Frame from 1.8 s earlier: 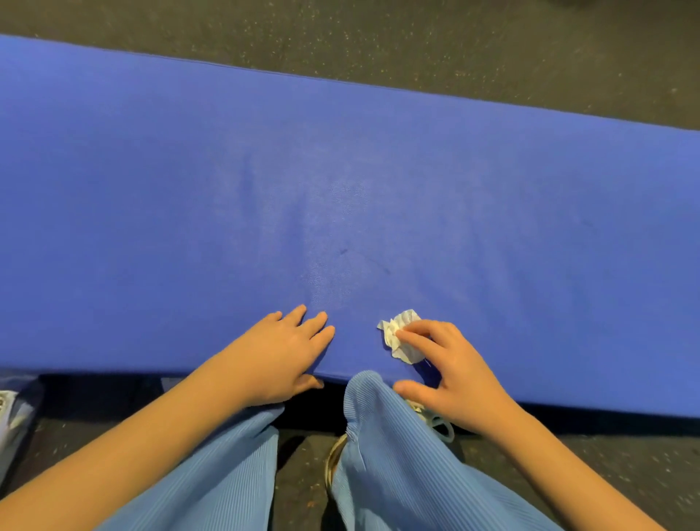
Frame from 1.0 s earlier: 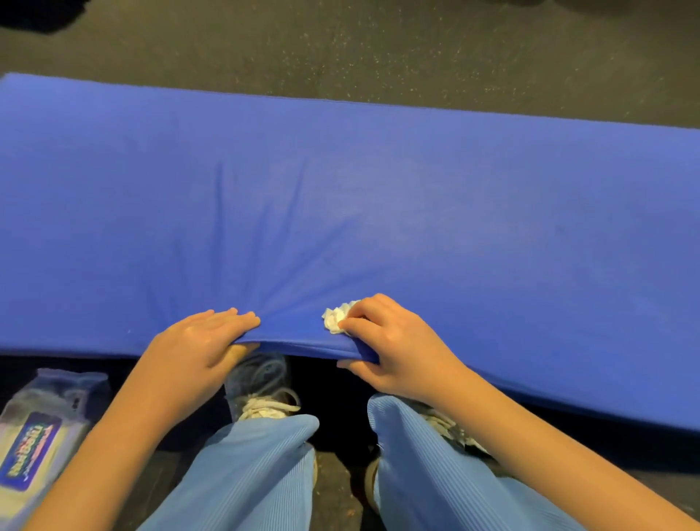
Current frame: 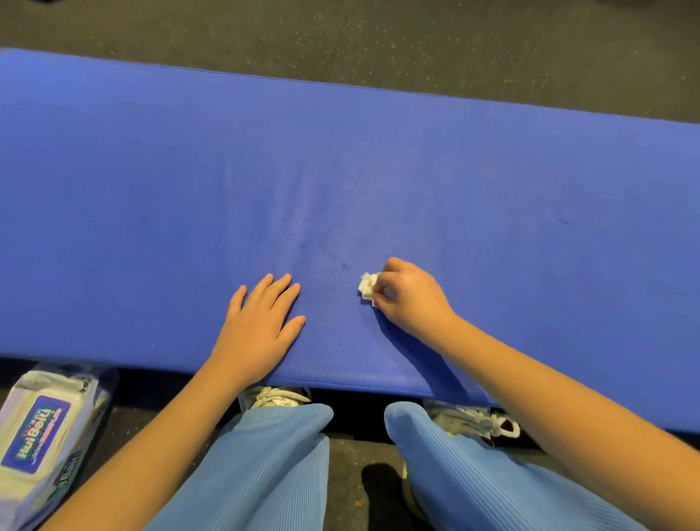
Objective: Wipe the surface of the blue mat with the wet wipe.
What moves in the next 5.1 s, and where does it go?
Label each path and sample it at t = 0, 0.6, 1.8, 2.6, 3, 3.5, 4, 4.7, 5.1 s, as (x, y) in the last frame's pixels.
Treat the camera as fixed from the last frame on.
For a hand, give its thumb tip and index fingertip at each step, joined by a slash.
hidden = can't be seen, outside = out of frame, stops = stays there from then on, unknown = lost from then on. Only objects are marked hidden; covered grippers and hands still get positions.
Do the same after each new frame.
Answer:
crumpled white wet wipe: (370, 287) (337, 293) (357, 246) (359, 222) (355, 193) (383, 128) (394, 98) (441, 108) (423, 134)
left hand: (302, 317)/(297, 281) (312, 288)/(301, 266) (326, 264)/(318, 246) (326, 247)/(319, 231) (323, 234)/(318, 214) (341, 181)/(332, 149) (355, 191)/(335, 149) (379, 204)/(369, 157) (370, 216)/(352, 186)
right hand: (373, 292)/(384, 298) (347, 308)/(351, 315) (366, 255)/(377, 256) (366, 224)/(372, 229) (362, 195)/(361, 200) (390, 129)/(394, 134) (399, 102)/(407, 106) (441, 117)/(446, 125) (430, 137)/(429, 129)

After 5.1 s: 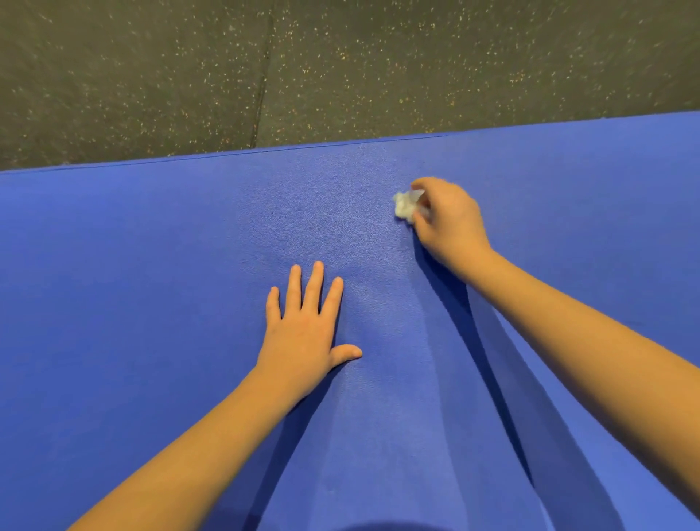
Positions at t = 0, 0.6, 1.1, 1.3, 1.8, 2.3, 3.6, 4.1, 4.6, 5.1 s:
crumpled white wet wipe: (408, 205) (442, 216) (420, 297) (466, 264) (448, 317) (443, 381) (505, 510) outside outside outside
blue padded mat: (366, 356) (366, 356) (366, 356) (366, 356) (366, 356) (366, 356) (366, 356) (366, 356) (366, 356) (387, 358)
left hand: (353, 359)/(322, 300) (357, 361)/(330, 288) (368, 394)/(331, 322) (361, 408)/(325, 331) (385, 427)/(360, 337) (375, 453)/(356, 385) outside/(359, 474) outside/(411, 527) outside outside
right hand: (420, 210)/(416, 194) (451, 221)/(454, 231) (430, 302)/(437, 307) (473, 266)/(476, 280) (456, 326)/(462, 334) (448, 395)/(462, 402) (524, 508)/(534, 526) outside outside outside

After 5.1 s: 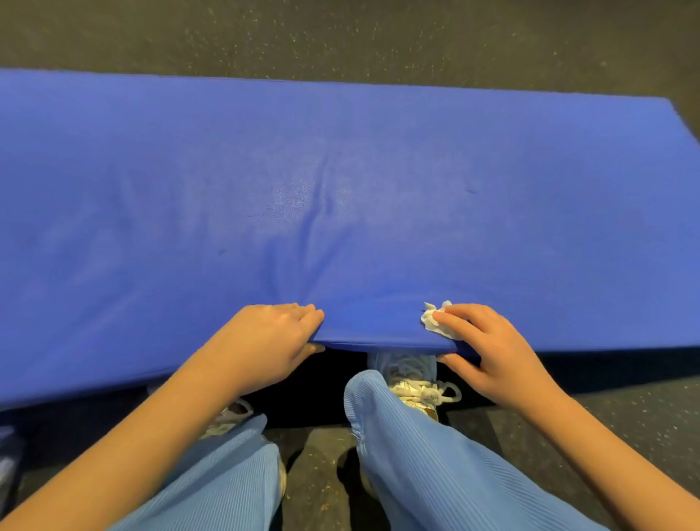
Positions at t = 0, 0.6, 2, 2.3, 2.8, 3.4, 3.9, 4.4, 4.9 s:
crumpled white wet wipe: (437, 320) (324, 294) (305, 302) (321, 278) (323, 249) (299, 254) (307, 205) (295, 214) (290, 194)
blue padded mat: (317, 210) (244, 198) (248, 245) stops
left hand: (316, 351)/(299, 343) (177, 321)/(192, 301) (237, 324)/(231, 290) (243, 313)/(233, 293) (250, 297)/(242, 265) (255, 290)/(243, 277) (256, 291)/(246, 277) (253, 252)/(241, 236) (260, 200)/(250, 187)
right hand: (443, 352)/(434, 313) (331, 316)/(327, 290) (316, 301)/(328, 310) (334, 278)/(331, 277) (330, 251)/(340, 263) (314, 263)/(321, 265) (310, 209)/(323, 211) (305, 220)/(310, 222) (302, 203)/(312, 198)

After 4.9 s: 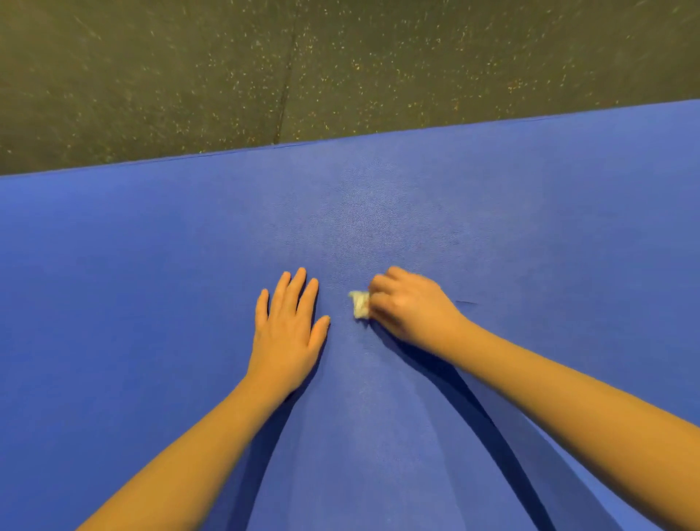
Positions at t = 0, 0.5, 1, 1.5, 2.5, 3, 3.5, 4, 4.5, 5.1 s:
crumpled white wet wipe: (361, 304) (388, 212) (383, 149) (398, 153) (419, 231) (476, 221) (433, 294) (460, 325) (468, 387) (495, 519)
left hand: (323, 316)/(310, 286) (322, 265)/(307, 242) (322, 264)/(307, 240) (322, 264)/(307, 240) (335, 282)/(315, 259) (338, 286)/(318, 262) (367, 372)/(341, 331) (373, 427)/(349, 353) (374, 494)/(350, 401) (401, 487)/(363, 424)
right hand: (376, 314)/(389, 312) (398, 221)/(406, 224) (394, 155)/(396, 157) (403, 177)/(404, 170) (431, 234)/(439, 241) (490, 226)/(488, 225) (447, 299)/(460, 309) (474, 330)/(483, 339) (482, 394)/(488, 407) (506, 523)/(509, 524)

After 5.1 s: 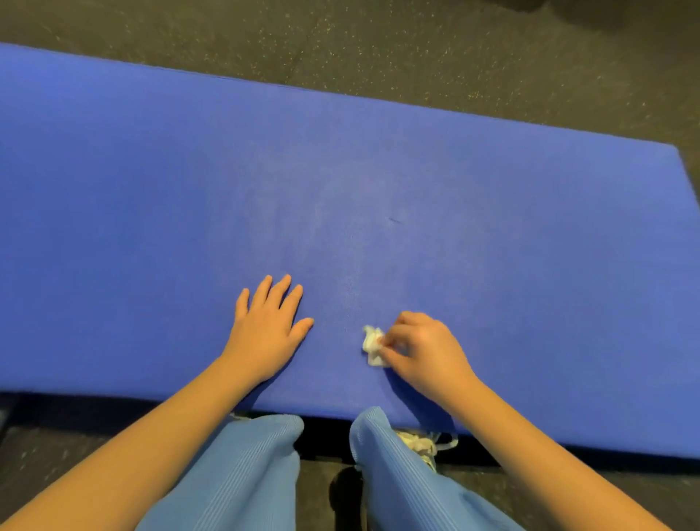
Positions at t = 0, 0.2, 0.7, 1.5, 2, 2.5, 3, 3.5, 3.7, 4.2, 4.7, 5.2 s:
crumpled white wet wipe: (374, 346) (362, 388) (430, 382) (453, 382) (350, 359) (339, 391) (384, 336) (366, 296) (349, 312) (385, 249) (359, 255) (339, 266)
blue padded mat: (279, 239) (279, 239) (279, 239) (271, 224) (226, 208) (246, 229) stops
left hand: (312, 312)/(297, 282) (310, 323)/(300, 287) (339, 359)/(340, 315) (322, 383)/(300, 373) (200, 366)/(211, 338) (225, 406)/(224, 352) (297, 340)/(294, 298) (296, 336)/(288, 312) (298, 333)/(288, 315) (302, 313)/(290, 295) (301, 313)/(290, 295) (312, 276)/(301, 256)
right hand: (381, 348)/(383, 351) (370, 392)/(373, 398) (434, 386)/(436, 392) (458, 403)/(451, 371) (357, 373)/(355, 354) (341, 402)/(345, 396) (397, 342)/(391, 339) (365, 301)/(373, 312) (352, 321)/(367, 329) (385, 251)/(390, 261) (362, 263)/(371, 268) (346, 275)/(351, 280)

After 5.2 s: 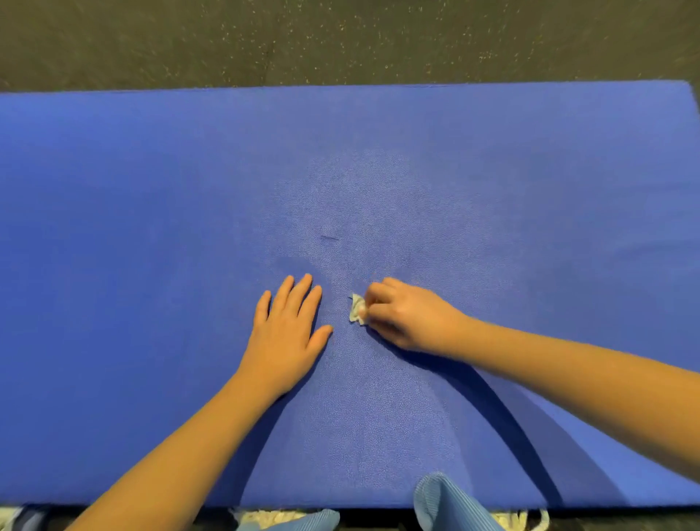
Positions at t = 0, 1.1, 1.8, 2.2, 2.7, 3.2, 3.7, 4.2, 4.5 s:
crumpled white wet wipe: (358, 310) (377, 170) (398, 92) (418, 99) (449, 121) (455, 147) (426, 188) (458, 198) (442, 223)
left hand: (328, 327)/(313, 297) (346, 227)/(331, 197) (344, 231)/(327, 205) (344, 229)/(326, 203) (346, 229)/(325, 206) (352, 249)/(328, 220) (353, 250)/(327, 221) (363, 269)/(329, 237) (360, 283)/(341, 235)
right hand: (367, 323)/(374, 323) (381, 179)/(386, 185) (402, 100)/(400, 102) (421, 112)/(422, 110) (464, 129)/(466, 140) (459, 157)/(454, 165) (441, 198)/(440, 206) (459, 200)/(463, 198) (456, 224)/(460, 240)

